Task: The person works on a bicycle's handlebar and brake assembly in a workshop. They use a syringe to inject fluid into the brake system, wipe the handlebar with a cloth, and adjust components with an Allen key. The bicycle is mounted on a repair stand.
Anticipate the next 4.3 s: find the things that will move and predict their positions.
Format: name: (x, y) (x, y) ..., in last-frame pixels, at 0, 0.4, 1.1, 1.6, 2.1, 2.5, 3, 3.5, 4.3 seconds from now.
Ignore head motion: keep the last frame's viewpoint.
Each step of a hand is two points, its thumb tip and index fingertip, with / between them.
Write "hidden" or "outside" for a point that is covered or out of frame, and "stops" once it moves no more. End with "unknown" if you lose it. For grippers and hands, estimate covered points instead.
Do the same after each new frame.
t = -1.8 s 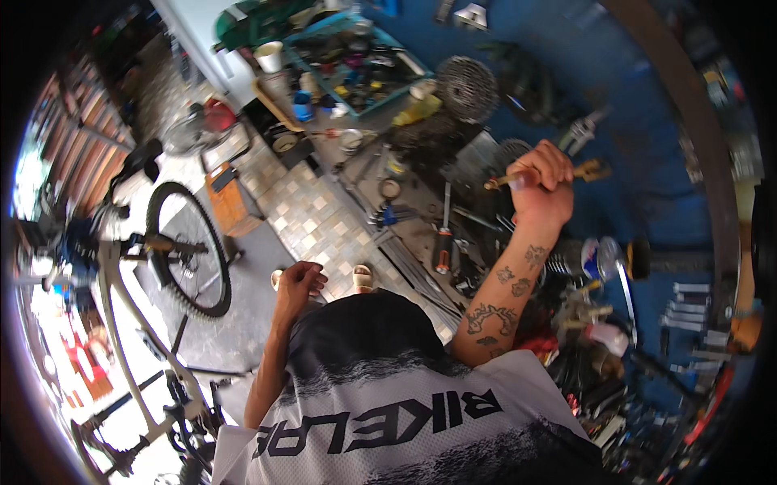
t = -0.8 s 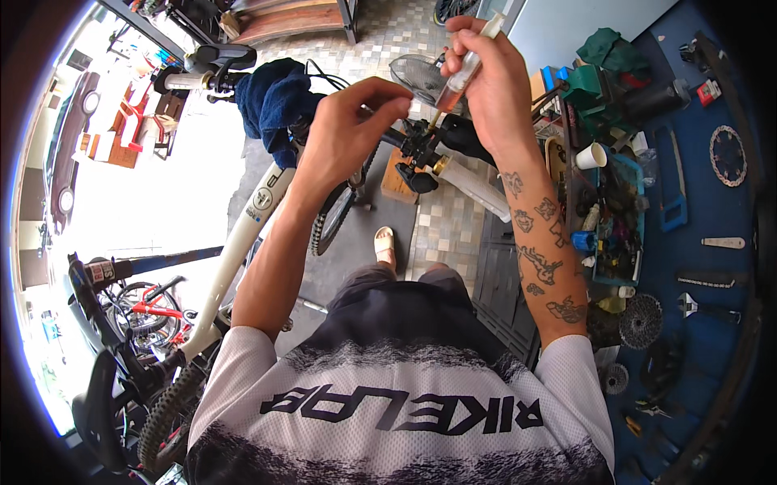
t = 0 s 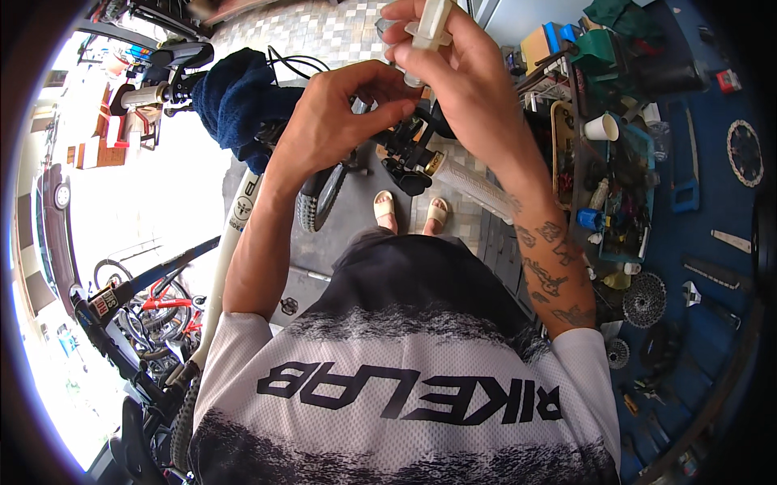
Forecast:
clear syringe with red fluid: (426, 39) (425, 43) (458, 56) (426, 42) (455, 60) (425, 41) (449, 67) (434, 45) (447, 38)
dark blue cloth: (239, 103) (239, 103) (239, 103) (248, 87) (254, 96) (244, 97) (243, 100) (250, 97) (317, 101)
left hand: (406, 107)/(403, 89) (415, 105)/(409, 80) (407, 123)/(400, 112) (286, 113)/(278, 83) (239, 105)/(236, 91) (195, 89)/(198, 80) (163, 98)/(174, 86) (184, 89)/(197, 75) (348, 70)/(325, 72)
right hand: (404, 37)/(394, 20) (408, 53)/(420, 18) (428, 99)/(447, 45) (414, 126)/(407, 111) (403, 129)/(406, 107) (404, 127)/(398, 80) (407, 129)/(402, 73) (412, 125)/(405, 82) (509, 141)/(533, 102)

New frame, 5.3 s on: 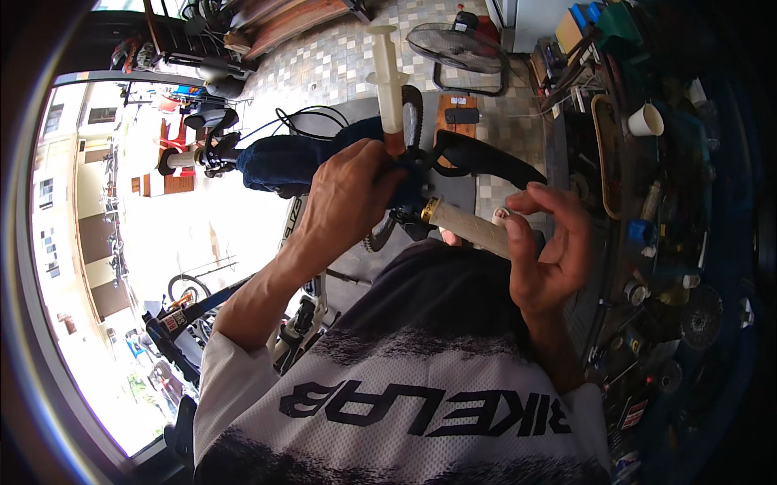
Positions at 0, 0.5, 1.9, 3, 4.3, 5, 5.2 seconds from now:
clear syringe with red fluid: (388, 95) (388, 95) (388, 95) (388, 95) (388, 95) (431, 75) (437, 70)
dark blue cloth: (310, 160) (309, 162) (319, 143) (302, 159) (295, 160) stops
black bicycle handlebar with white grips: (310, 172) (310, 172) (310, 172) (294, 159) (334, 115) (333, 123) (332, 125)
left hand: (395, 177)/(388, 159) (394, 174)/(404, 153) (412, 165)/(402, 158) (316, 306)/(291, 292) (332, 38)/(362, 21) outside/(455, 47) outside/(463, 31)
right hand: (504, 218)/(529, 188) (519, 212)/(538, 187) (517, 191)/(518, 166) (341, 272)/(322, 216) (458, 133)/(463, 114) (446, 142)/(454, 128) (447, 143)/(456, 129)

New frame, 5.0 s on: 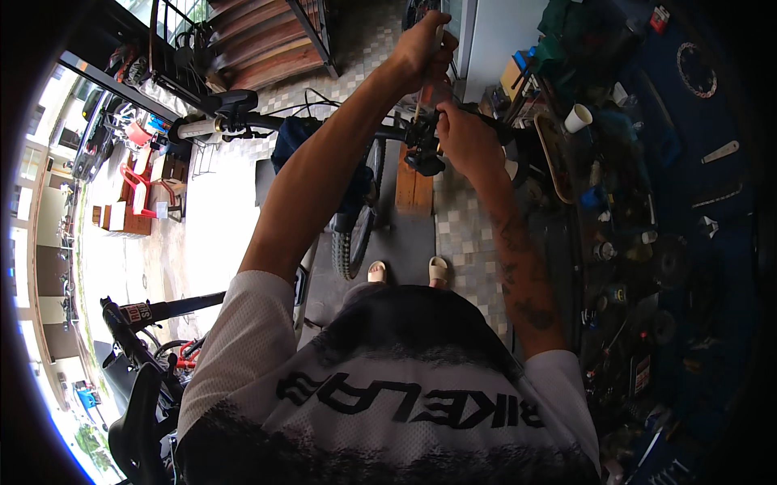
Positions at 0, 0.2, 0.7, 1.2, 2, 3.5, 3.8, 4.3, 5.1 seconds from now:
left hand: (446, 16)/(453, 50) (449, 20)/(457, 43) (453, 21)/(458, 40) (406, 3)/(426, 29) (230, 81)/(224, 83) (233, 87)/(224, 93) (231, 85)/(221, 92) (230, 93)/(233, 90) (229, 92)/(230, 91)
right hand: (442, 118)/(445, 113) (443, 118)/(446, 113) (444, 117)/(448, 111) (445, 115)/(448, 110) (448, 109)/(454, 101) (446, 107)/(453, 101) (448, 106)/(455, 99) (441, 105)/(451, 101) (439, 105)/(447, 103)

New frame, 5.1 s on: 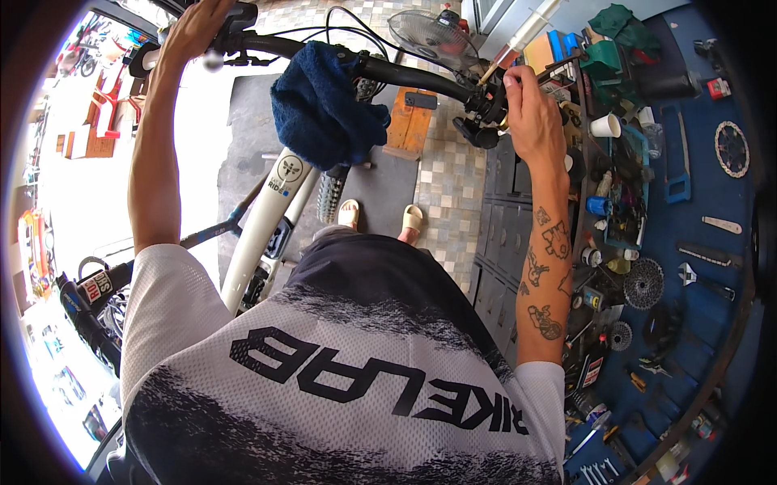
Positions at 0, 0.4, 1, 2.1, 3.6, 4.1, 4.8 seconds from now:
left hand: outside outside outside outside (226, 1)/outside (201, 7)/outside (229, 71)/(238, 76)
right hand: (506, 78)/(512, 78) (511, 74)/(518, 73) (512, 77)/(517, 76) (509, 76)/(517, 82) (509, 80)/(515, 79) (526, 81)/(532, 72) (548, 101)/(570, 87)

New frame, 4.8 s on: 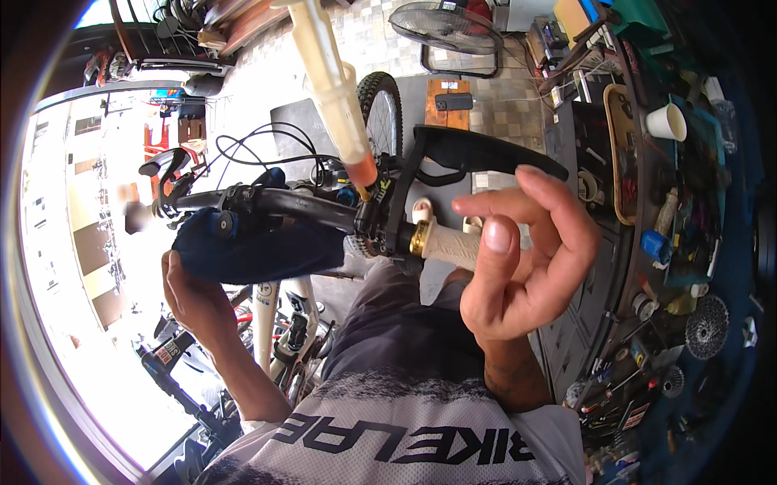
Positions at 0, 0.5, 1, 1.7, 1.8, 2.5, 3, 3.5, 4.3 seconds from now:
dark blue cloth: (255, 246) (219, 228) (232, 221) (243, 232) (242, 231) (268, 226) (246, 213) (247, 222) (258, 225)
black bicycle handlebar with white grips: (249, 200) (249, 200) (249, 200) (249, 200) (249, 200) (251, 210) (206, 185) (172, 206) (187, 223)
left hand: (171, 255)/(182, 247) (194, 212)/(201, 171) (210, 205)/(214, 192) (204, 187)/(203, 162) (197, 186)/(196, 162) (228, 167)/(211, 152) (177, 166)/(161, 170) (145, 189)/(123, 188) (165, 178)/(142, 182)
right hand: (473, 216)/(524, 169) (516, 187)/(574, 165) (514, 192)/(551, 170) (582, 377)/(630, 296) (634, 405)/(671, 333) (556, 183)/(568, 147) (483, 140)/(484, 136) (449, 151)/(454, 138) (450, 160)/(452, 142)

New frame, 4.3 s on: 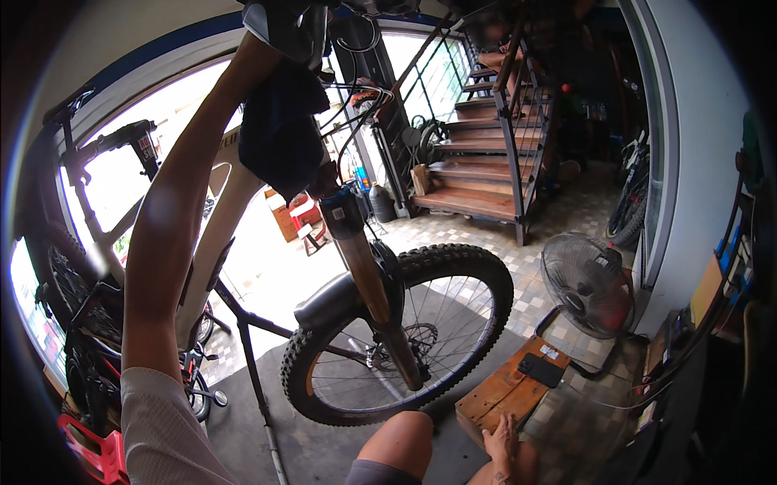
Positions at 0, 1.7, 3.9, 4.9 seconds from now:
dark blue cloth: (283, 131) (525, 118) (468, 133) (489, 197)
black bicycle handlebar with white grips: (291, 24) hidden hidden (332, 55)
left hand: (323, 9)/(314, 12) (360, 34)/(354, 29) (374, 28)/(360, 18) (481, 132)/(479, 127)

